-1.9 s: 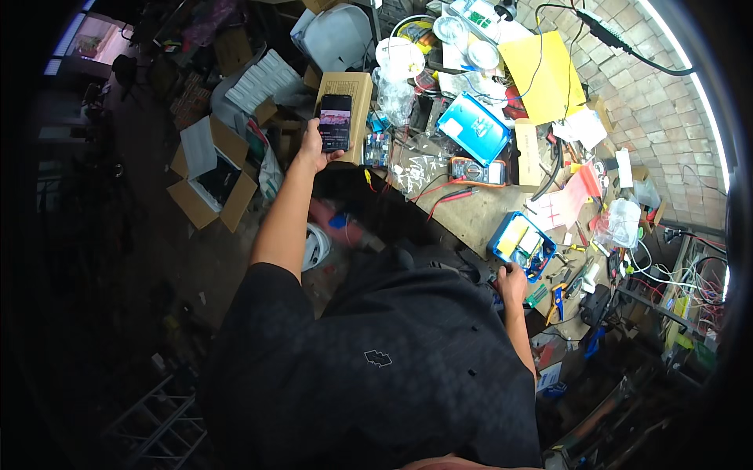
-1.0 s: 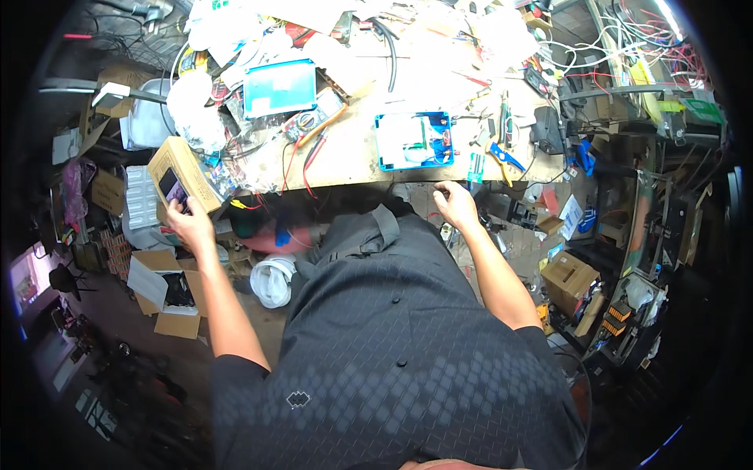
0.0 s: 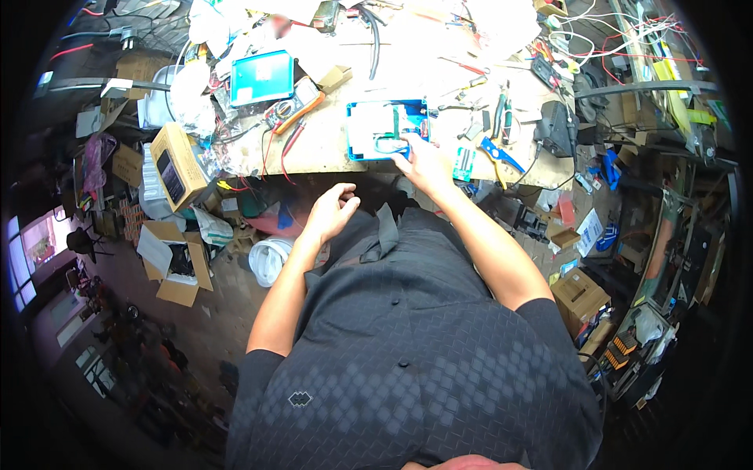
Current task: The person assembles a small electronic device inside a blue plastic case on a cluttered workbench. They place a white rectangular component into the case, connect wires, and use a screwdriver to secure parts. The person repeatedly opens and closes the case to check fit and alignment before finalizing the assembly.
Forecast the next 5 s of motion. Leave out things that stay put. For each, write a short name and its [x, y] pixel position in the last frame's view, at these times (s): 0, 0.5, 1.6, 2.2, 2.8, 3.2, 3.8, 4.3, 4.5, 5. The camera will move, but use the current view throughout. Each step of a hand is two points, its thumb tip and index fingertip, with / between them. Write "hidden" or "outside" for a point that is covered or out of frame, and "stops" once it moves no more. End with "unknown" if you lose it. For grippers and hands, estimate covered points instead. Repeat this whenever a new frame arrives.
left hand: [356, 202]/[351, 187] [341, 211]/[336, 199] [322, 244]/[317, 239] [329, 231]/[325, 225] [333, 229]/[327, 223] [326, 229]/[320, 221] [368, 144]/[361, 113] [363, 135]/[353, 109] [358, 132]/[351, 110] [355, 140]/[350, 121]
right hand: [396, 153]/[404, 143] [432, 151]/[434, 159] [426, 181]/[423, 178] [426, 177]/[425, 175] [432, 184]/[431, 182] [423, 180]/[423, 179] [415, 162]/[423, 160] [406, 159]/[414, 159] stops

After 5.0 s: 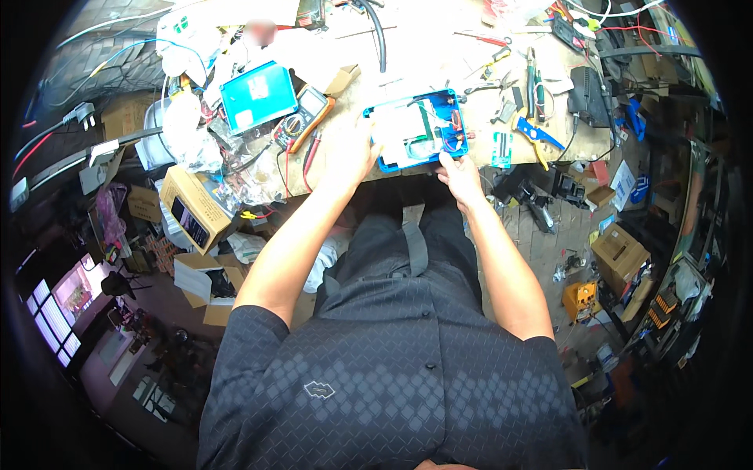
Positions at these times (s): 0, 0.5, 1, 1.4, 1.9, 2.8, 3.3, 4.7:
yellow and black screwdriver: [498, 56] [498, 56] [498, 56] [498, 56] [498, 56] [498, 56] [498, 56] [524, 100]
left hand: [380, 143]/[369, 124] [388, 158]/[374, 106] [387, 161]/[374, 106] [399, 156]/[372, 106] [403, 152]/[374, 104] [387, 157]/[374, 108] [378, 155]/[364, 110] [405, 166]/[389, 155]
right hand: [441, 154]/[443, 153] [435, 159]/[445, 161] [421, 174]/[429, 162] [425, 171]/[434, 161] [414, 167]/[436, 160] [480, 169]/[485, 166] [490, 163]/[493, 159] [518, 109]/[520, 97]

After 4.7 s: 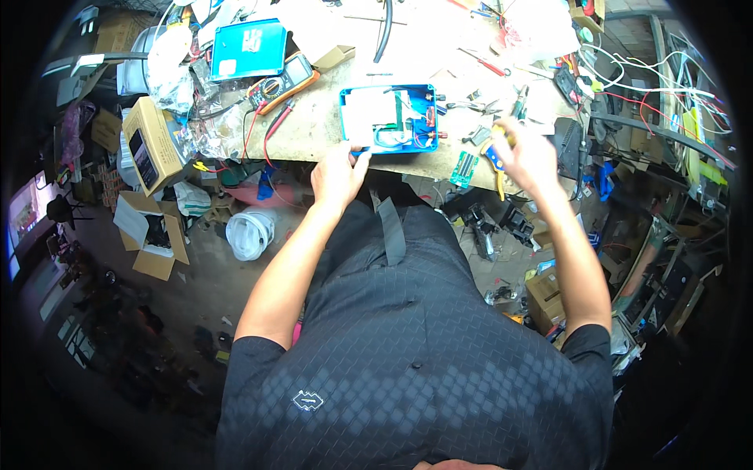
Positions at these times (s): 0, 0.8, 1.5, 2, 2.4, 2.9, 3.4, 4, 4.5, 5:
yellow and black screwdriver: [504, 130] [427, 150] [444, 163] [390, 182] [357, 168] [357, 161] [354, 163] [365, 162] [392, 183] [420, 177]
white rectangular pad: hidden hidden hidden hidden [360, 120] [360, 120] [358, 116] [314, 106] [315, 105] [307, 105]
left hand: [367, 158]/[355, 143] [379, 150]/[365, 148] [326, 144]/[315, 142] [346, 136]/[341, 109] [352, 130]/[350, 103] [355, 130]/[353, 110] [343, 129]/[348, 121] [333, 77]/[336, 77] [314, 122]/[313, 99] [359, 158]/[351, 111]
right hand: [495, 137]/[501, 127] [419, 153]/[430, 150] [436, 163]/[437, 161] [389, 188]/[389, 193] [354, 164]/[355, 177] [349, 158]/[350, 166] [348, 163]/[350, 165] [363, 164]/[364, 164] [390, 189]/[387, 191] [410, 180]/[416, 185]

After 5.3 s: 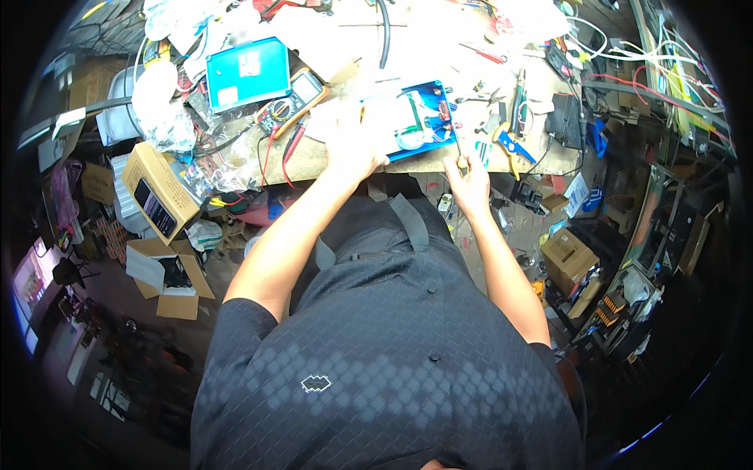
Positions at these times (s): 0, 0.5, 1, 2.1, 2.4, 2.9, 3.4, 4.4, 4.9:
yellow and black screwdriver: [461, 160] [447, 139] [443, 139] [419, 89] [432, 86] [466, 85] [459, 126] [467, 112] [467, 112]
white rectangular pad: hidden hidden hidden hidden hidden [372, 89] [360, 87] [325, 108] [325, 108]
left hand: [385, 160]/[369, 106] [380, 164]/[363, 104] [384, 164]/[371, 104] [402, 142]/[362, 109] [402, 144]/[364, 108] [384, 103]/[384, 89] [359, 89]/[354, 84] [382, 154]/[379, 99] [380, 150]/[383, 86]
right hand: [446, 161]/[458, 161] [436, 138]/[446, 149] [435, 139]/[443, 144] [414, 82]/[423, 83] [422, 90]/[424, 86] [451, 90]/[459, 81] [449, 128]/[457, 121] [404, 156]/[410, 154] [409, 138]/[413, 135]

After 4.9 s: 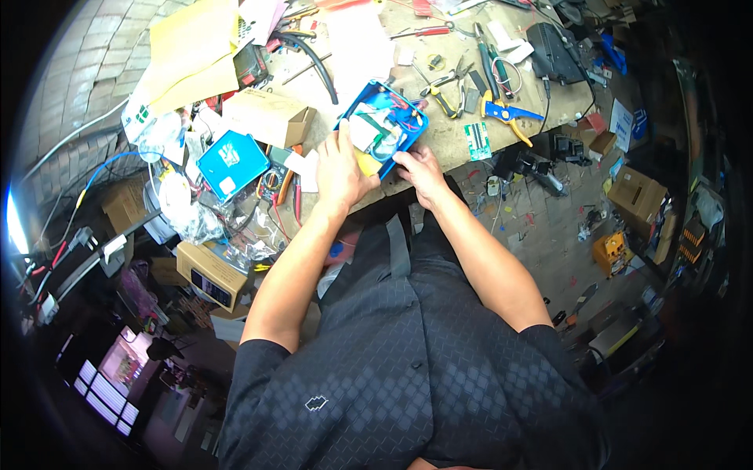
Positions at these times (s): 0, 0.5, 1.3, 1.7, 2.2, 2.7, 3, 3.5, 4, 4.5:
blue plastic case with electronics: [380, 128] [375, 124] [374, 129] [381, 136] [385, 136] [393, 130] [397, 127] [400, 124] stops
yellow and black screwdriver: [440, 99] [440, 99] [440, 99] [440, 99] [439, 100] [479, 153] [426, 201] [420, 198] [419, 183] [414, 189]
left hand: [372, 178]/[341, 122] [371, 174]/[336, 118] [374, 175]/[339, 123] [389, 179]/[347, 136] [357, 166]/[337, 144] [352, 154]/[350, 144] [356, 151]/[355, 147] [372, 145]/[359, 129] [395, 144]/[356, 114] [394, 145]/[353, 115]
right hand: [394, 155]/[403, 146] [387, 152]/[395, 132] [388, 155]/[401, 150] [403, 153]/[410, 149] [442, 111]/[449, 97] [470, 162]/[475, 144] [429, 208]/[435, 193] [422, 204]/[433, 197] [414, 187]/[423, 183] [414, 196]/[418, 184]

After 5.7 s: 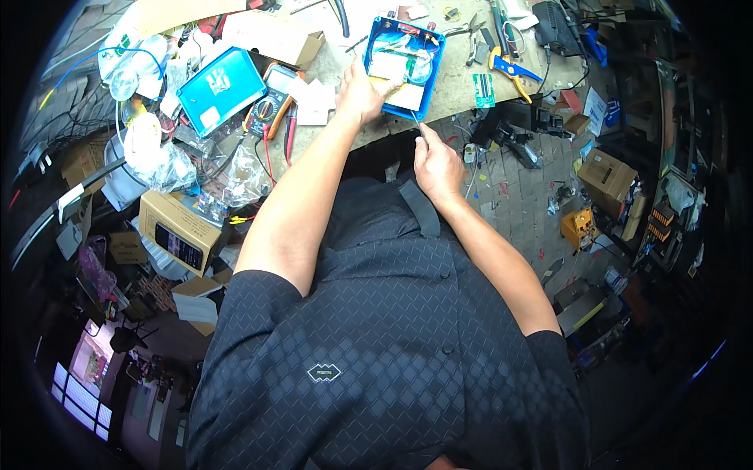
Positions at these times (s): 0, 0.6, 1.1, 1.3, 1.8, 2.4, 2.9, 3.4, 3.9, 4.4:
blue plastic case with electronics: [402, 68] [402, 67] [407, 66] [406, 65] [405, 66] [416, 76] [406, 75] [413, 75] [413, 79] [405, 88]
yellow and black screwdriver: [421, 129] [421, 130] [404, 111] [402, 112] [384, 107] [396, 120] [436, 108] [427, 126] [435, 141] [436, 135]
left hand: [397, 85]/[359, 54] [397, 84]/[357, 56] [396, 87]/[362, 53] [390, 84]/[364, 53] [371, 78]/[367, 70] [375, 77]/[373, 74] [383, 99]/[379, 97] [368, 42]/[356, 37] [370, 49]/[359, 50] [352, 68]/[349, 76]
right hand: [420, 139]/[422, 126] [421, 137]/[422, 125] [405, 122]/[412, 120] [404, 120]/[410, 119] [382, 113]/[394, 113] [390, 119]/[403, 123] [434, 116]/[445, 112] [428, 126]/[436, 133] [431, 141]/[436, 141] [444, 137]/[449, 139]

